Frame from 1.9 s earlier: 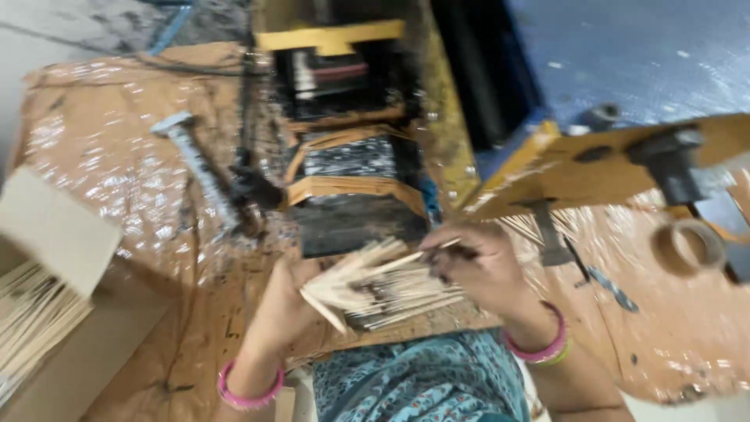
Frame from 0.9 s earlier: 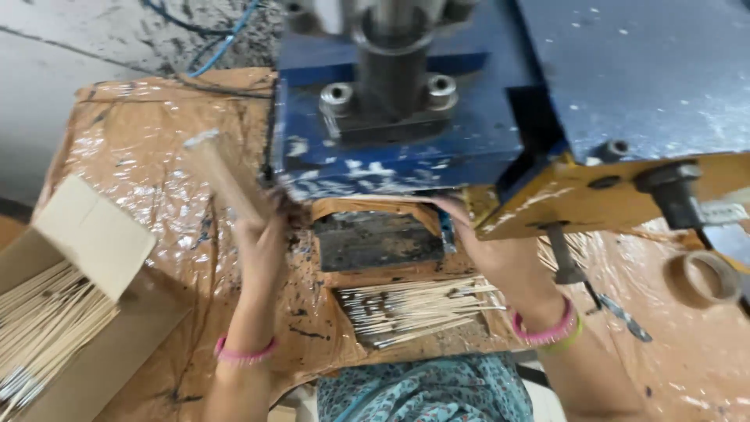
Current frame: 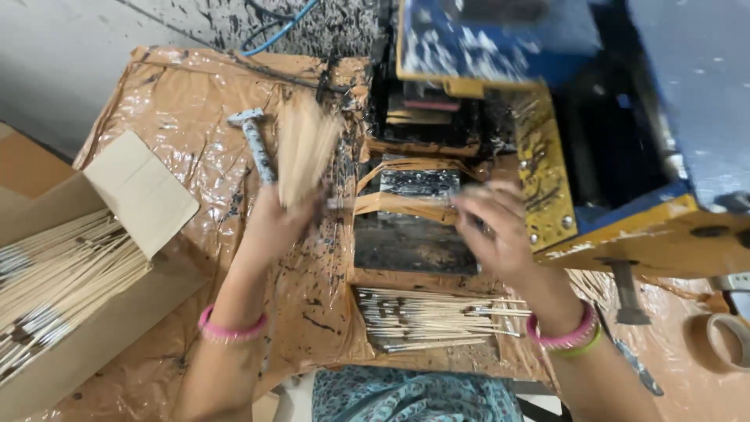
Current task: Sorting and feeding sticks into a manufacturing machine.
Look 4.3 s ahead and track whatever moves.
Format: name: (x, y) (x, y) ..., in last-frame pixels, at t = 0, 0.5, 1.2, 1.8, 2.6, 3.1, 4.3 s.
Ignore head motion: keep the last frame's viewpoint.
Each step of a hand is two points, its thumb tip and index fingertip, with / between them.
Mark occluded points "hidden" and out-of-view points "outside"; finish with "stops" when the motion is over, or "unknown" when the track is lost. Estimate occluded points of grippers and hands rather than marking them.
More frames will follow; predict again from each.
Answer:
bundle of wooden brush sticks: (302, 152) (337, 123) (339, 315) (329, 131) (210, 322) (310, 156) (403, 293)
thin wooden brush stick: (393, 203) (377, 180) hidden hidden hidden hidden hidden
thin wooden brush stick: hidden hidden (384, 269) (414, 187) hidden hidden hidden
left hand: (320, 199)/(325, 199) (357, 168)/(360, 173) (333, 304)/(331, 315) (355, 180)/(354, 186) (275, 297)/(281, 294) (340, 200)/(345, 205) (372, 305)/(369, 304)
right hand: (465, 220)/(460, 203) (482, 216)/(475, 220) (499, 304)/(498, 271) (481, 208)/(465, 192) (521, 282)/(532, 265) (468, 220)/(451, 209) (484, 295)/(477, 271)

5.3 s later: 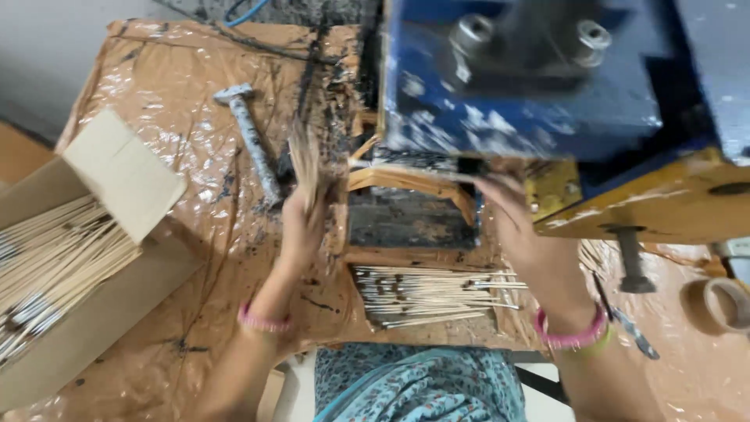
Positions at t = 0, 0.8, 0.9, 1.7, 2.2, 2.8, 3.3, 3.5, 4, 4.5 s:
bundle of wooden brush sticks: (307, 170) (290, 137) (291, 104) (234, 216) (341, 231) (313, 103) (274, 245) (298, 303) (267, 120) (309, 104)
thin wooden brush stick: hidden (385, 191) (388, 159) hidden hidden hidden hidden hidden hidden hidden
thin wooden brush stick: hidden hidden hidden hidden (420, 241) (371, 160) hidden hidden hidden hidden
thin wooden brush stick: hidden hidden hidden hidden hidden hidden hidden hidden (374, 170) (405, 159)
left hand: (320, 192)/(330, 191) (315, 190)/(324, 195) (326, 160)/(333, 158) (278, 222)/(275, 196) (346, 258)/(355, 258) (346, 156)/(344, 161) (288, 261)/(296, 235) (301, 273)/(317, 268) (310, 175)/(318, 181) (340, 162)/(342, 174)
right hand: (501, 193)/(487, 179) (449, 205)/(441, 195) (455, 169)/(434, 164) (566, 233)/(571, 230) (471, 243)/(468, 231) (485, 198)/(481, 204) (476, 275)/(455, 264) (452, 292)/(439, 271) (440, 187)/(419, 179) (469, 184)/(461, 178)

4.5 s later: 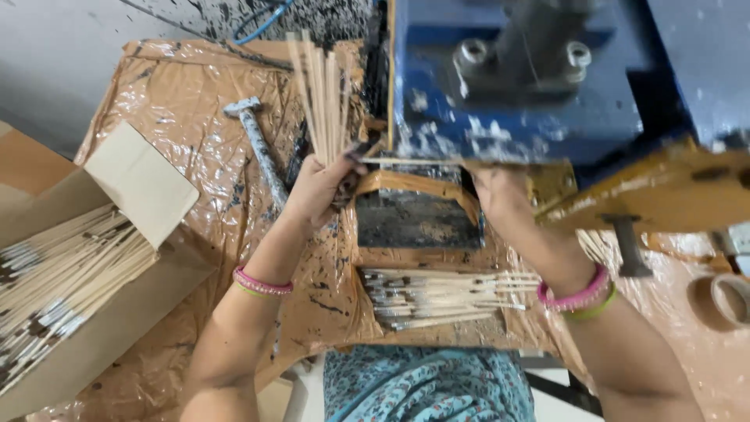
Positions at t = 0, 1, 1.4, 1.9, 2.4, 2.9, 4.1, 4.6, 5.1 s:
bundle of wooden brush sticks: (323, 108) (277, 113) (317, 111) (242, 288) (326, 162) (320, 109) (300, 104) (290, 117) (346, 300)
thin wooden brush stick: hidden hidden hidden hidden (406, 210) (381, 161) hidden hidden hidden
thin wooden brush stick: hidden hidden hidden hidden hidden hidden (400, 163) (354, 157) hidden
left hand: (352, 164)/(354, 176) (325, 168)/(328, 168) (355, 156)/(351, 170) (286, 281)/(292, 281) (338, 204)/(345, 213) (354, 153)/(353, 170) (341, 156)/(343, 167) (327, 166)/(335, 173) (345, 284)/(350, 283)
right hand: (479, 186)/(471, 181) (461, 173)/(435, 163) (480, 199)/(476, 197) (574, 255)/(574, 257) (467, 224)/(455, 210) (486, 201)/(485, 201) (474, 182)/(450, 162) (493, 203)/(489, 198) (503, 269)/(511, 248)

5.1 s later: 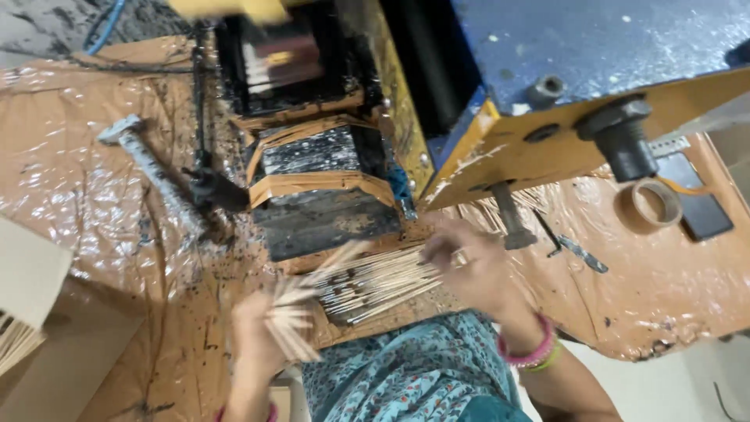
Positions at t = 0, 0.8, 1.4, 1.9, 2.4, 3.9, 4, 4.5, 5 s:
bundle of wooden brush sticks: (291, 316) (162, 132) (179, 302) (201, 207) (194, 114) (189, 118) (188, 119) (144, 272) (223, 159)
thin wooden brush stick: (334, 263) (266, 172) hidden hidden hidden hidden hidden hidden hidden
thin wooden brush stick: hidden hidden hidden (303, 211) (285, 158) hidden hidden hidden hidden
left hand: (286, 300)/(291, 298) (229, 168)/(235, 184) (228, 305)/(224, 283) (232, 237)/(241, 249) (254, 155)/(253, 173) (239, 157)/(247, 178) (236, 158)/(246, 178) (194, 279)/(208, 277) (239, 208)/(254, 222)
right hand: (439, 245)/(441, 222) (392, 173)/(382, 168) (507, 210)/(508, 198) (373, 201)/(354, 192) (412, 167)/(406, 172) (398, 169)/(388, 161) (392, 166)/(392, 166) (500, 217)/(502, 200) (379, 196)/(363, 186)

